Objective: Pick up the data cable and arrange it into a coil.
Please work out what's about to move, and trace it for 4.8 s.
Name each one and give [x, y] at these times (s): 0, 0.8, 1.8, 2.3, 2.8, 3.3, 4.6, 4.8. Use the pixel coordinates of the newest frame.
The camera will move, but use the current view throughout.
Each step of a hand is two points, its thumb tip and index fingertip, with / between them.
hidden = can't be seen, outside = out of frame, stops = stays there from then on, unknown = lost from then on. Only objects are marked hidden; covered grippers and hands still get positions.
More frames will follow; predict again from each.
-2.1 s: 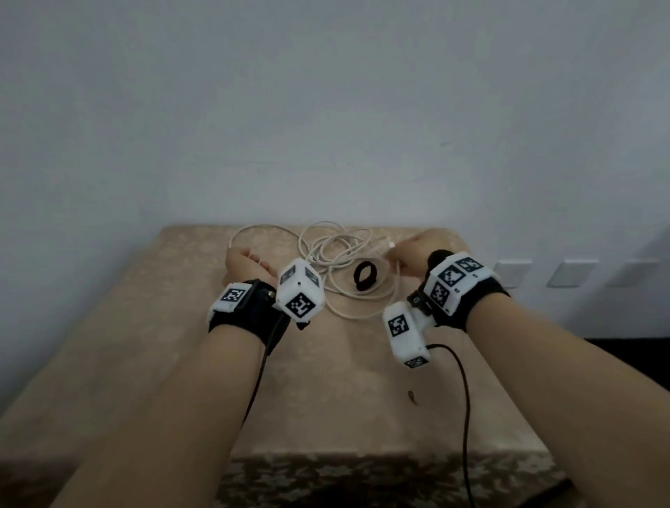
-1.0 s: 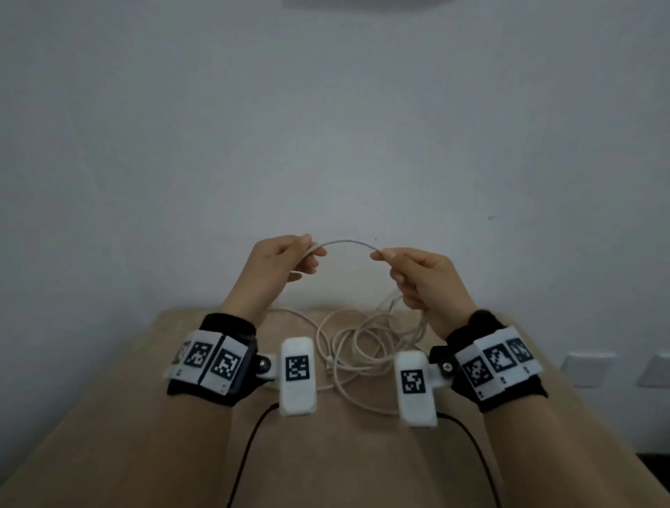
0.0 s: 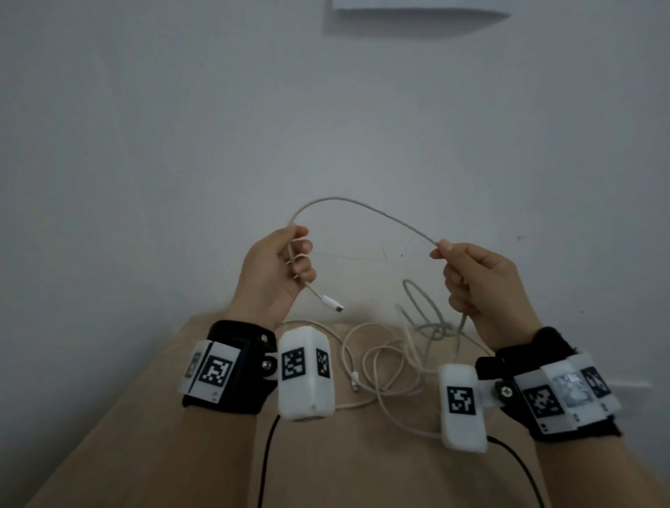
white data cable: [387, 314] [375, 304] [368, 333] [374, 348] [376, 354] [374, 360] [360, 335] [346, 328]
left hand: [292, 227]/[304, 235] [333, 248]/[346, 242] [309, 252]/[322, 264] [338, 265]/[351, 290] [341, 263]/[348, 289] [370, 293]/[367, 286] [302, 242]/[298, 267] [252, 226]/[255, 251]
right hand: [446, 244]/[433, 259] [369, 287]/[377, 305] [398, 283]/[384, 301] [395, 272]/[375, 285] [345, 309]/[351, 331] [381, 267]/[364, 324] [391, 276]/[374, 304] [401, 309]/[398, 316]

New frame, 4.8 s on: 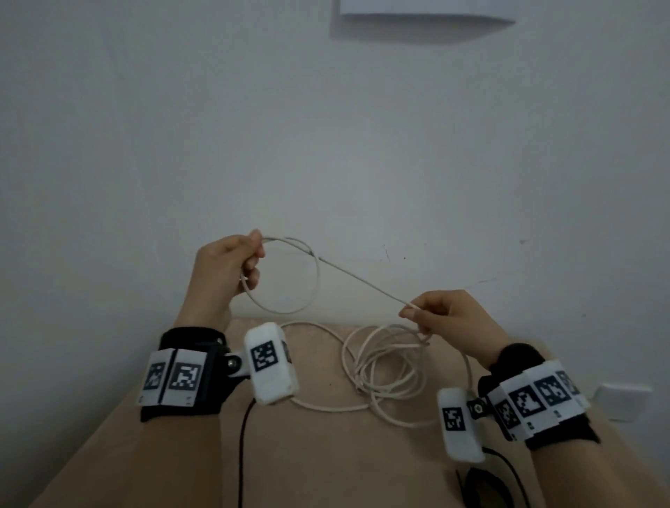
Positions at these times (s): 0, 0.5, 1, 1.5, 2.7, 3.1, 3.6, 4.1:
white data cable: [351, 330] [372, 330] [383, 357] [374, 334] [380, 338] [387, 359] [375, 337] [375, 332]
left hand: [258, 228]/[261, 253] [334, 245]/[339, 272] [366, 283]/[372, 311] [323, 254]/[330, 274] [336, 270]/[348, 283] [369, 273]/[363, 299] [316, 239]/[316, 262] [307, 231]/[310, 252]
right hand: [405, 311]/[403, 319] [396, 267]/[382, 281] [385, 292]/[381, 308] [415, 276]/[408, 298] [404, 271]/[388, 290] [385, 286]/[374, 310] [399, 282]/[389, 300] [396, 289]/[387, 296]

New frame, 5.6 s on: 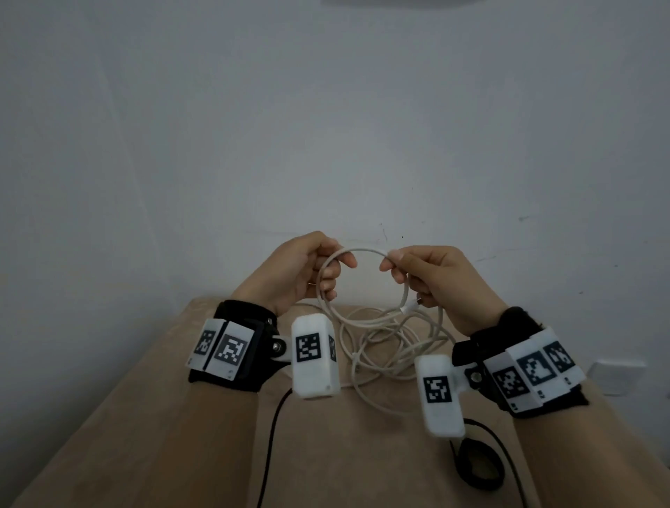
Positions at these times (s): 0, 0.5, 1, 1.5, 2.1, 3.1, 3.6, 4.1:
white data cable: [377, 319] [384, 325] [364, 300] [358, 299] [372, 308] [377, 312] [380, 319] [380, 317]
left hand: [336, 243]/[353, 268] [356, 239]/[350, 262] [297, 208]/[298, 228] [283, 205]/[285, 225] [329, 215]/[330, 239] [346, 222]/[343, 247] [351, 226]/[349, 252] [352, 223]/[349, 248]
right hand: [394, 251]/[382, 270] [395, 245]/[380, 265] [412, 264]/[410, 262] [408, 279]/[407, 274] [422, 213]/[376, 238] [421, 223]/[410, 234] [403, 231]/[392, 236] [411, 224]/[400, 229]

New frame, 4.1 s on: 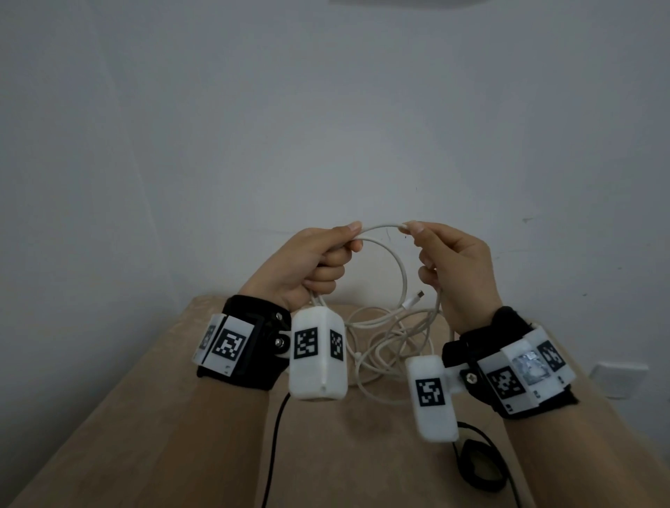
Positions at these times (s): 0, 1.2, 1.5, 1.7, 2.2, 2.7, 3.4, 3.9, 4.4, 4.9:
white data cable: [384, 316] [384, 289] [384, 306] [382, 307] [378, 286] [375, 281] [367, 278] [375, 281] [373, 306] [371, 299]
left hand: [357, 222]/[353, 247] [333, 207]/[333, 229] [334, 210]/[337, 234] [335, 214]/[336, 238] [313, 205]/[313, 220] [306, 207]/[306, 217] [294, 210]/[296, 218] [314, 212]/[316, 224] [320, 216]/[334, 246] [316, 205]/[311, 236]
right hand: [415, 224]/[405, 228] [424, 221]/[400, 232] [449, 211]/[426, 222] [458, 206]/[435, 215] [419, 230]/[396, 230] [407, 244]/[388, 229] [387, 263]/[368, 267] [399, 247]/[383, 260] [392, 264]/[388, 283] [387, 266]/[385, 272]

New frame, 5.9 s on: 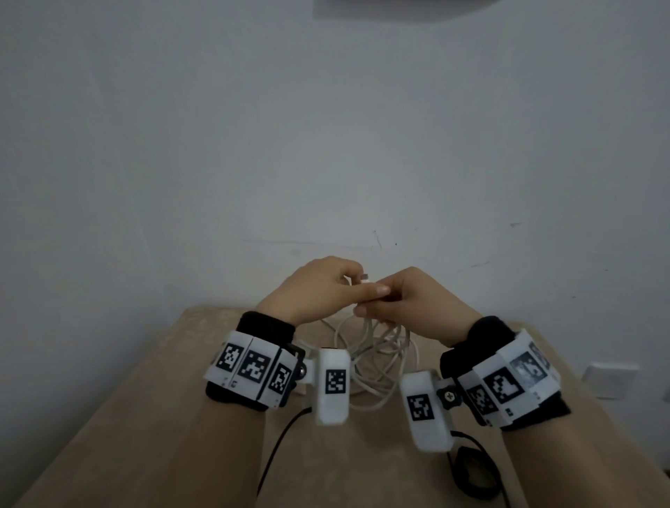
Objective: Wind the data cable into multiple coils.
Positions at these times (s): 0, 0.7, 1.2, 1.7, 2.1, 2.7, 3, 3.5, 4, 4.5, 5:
white data cable: [374, 344] [342, 316] [339, 314] [332, 310] [336, 299] [348, 298] [349, 300] [340, 306] [342, 317] [337, 313] [365, 315]
left hand: [390, 286]/[353, 299] [268, 210]/[265, 242] [315, 217]/[307, 249] [290, 211]/[288, 243] [272, 204]/[274, 235] [262, 215]/[260, 244] [255, 217]/[254, 246] [234, 215]/[234, 243] [225, 214]/[225, 242] [256, 209]/[251, 238] [341, 219]/[330, 249]
right hand: [357, 308]/[376, 319] [432, 308]/[418, 304] [340, 289]/[359, 337] [339, 310]/[349, 337] [340, 326]/[357, 322] [449, 248]/[431, 271] [425, 257]/[422, 284] [428, 283]/[419, 252] [455, 259]/[449, 229] [428, 280]/[417, 254] [363, 254]/[356, 265]

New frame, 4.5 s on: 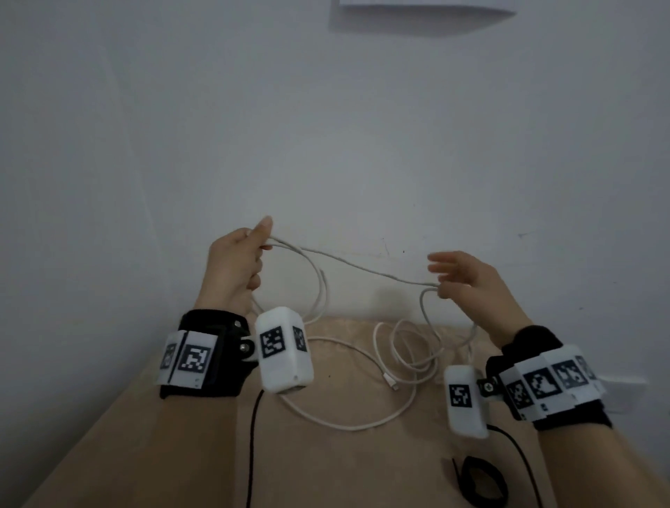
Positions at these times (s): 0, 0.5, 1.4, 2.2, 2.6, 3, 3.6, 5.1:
white data cable: [345, 319] [373, 323] [374, 300] [370, 291] [371, 292] [369, 298] [374, 303] [371, 314]
left hand: [268, 215]/[263, 243] [351, 227]/[341, 257] [340, 232]/[346, 249] [322, 213]/[330, 236] [331, 210]/[339, 234] [333, 217]/[339, 238] [340, 220]/[342, 243] [352, 226]/[329, 255]
right hand: [435, 289]/[425, 262] [373, 262]/[366, 272] [411, 244]/[398, 241] [400, 259]/[385, 275] [398, 263]/[376, 268] [396, 261]/[369, 263] [402, 248]/[378, 247] [410, 240]/[389, 278]

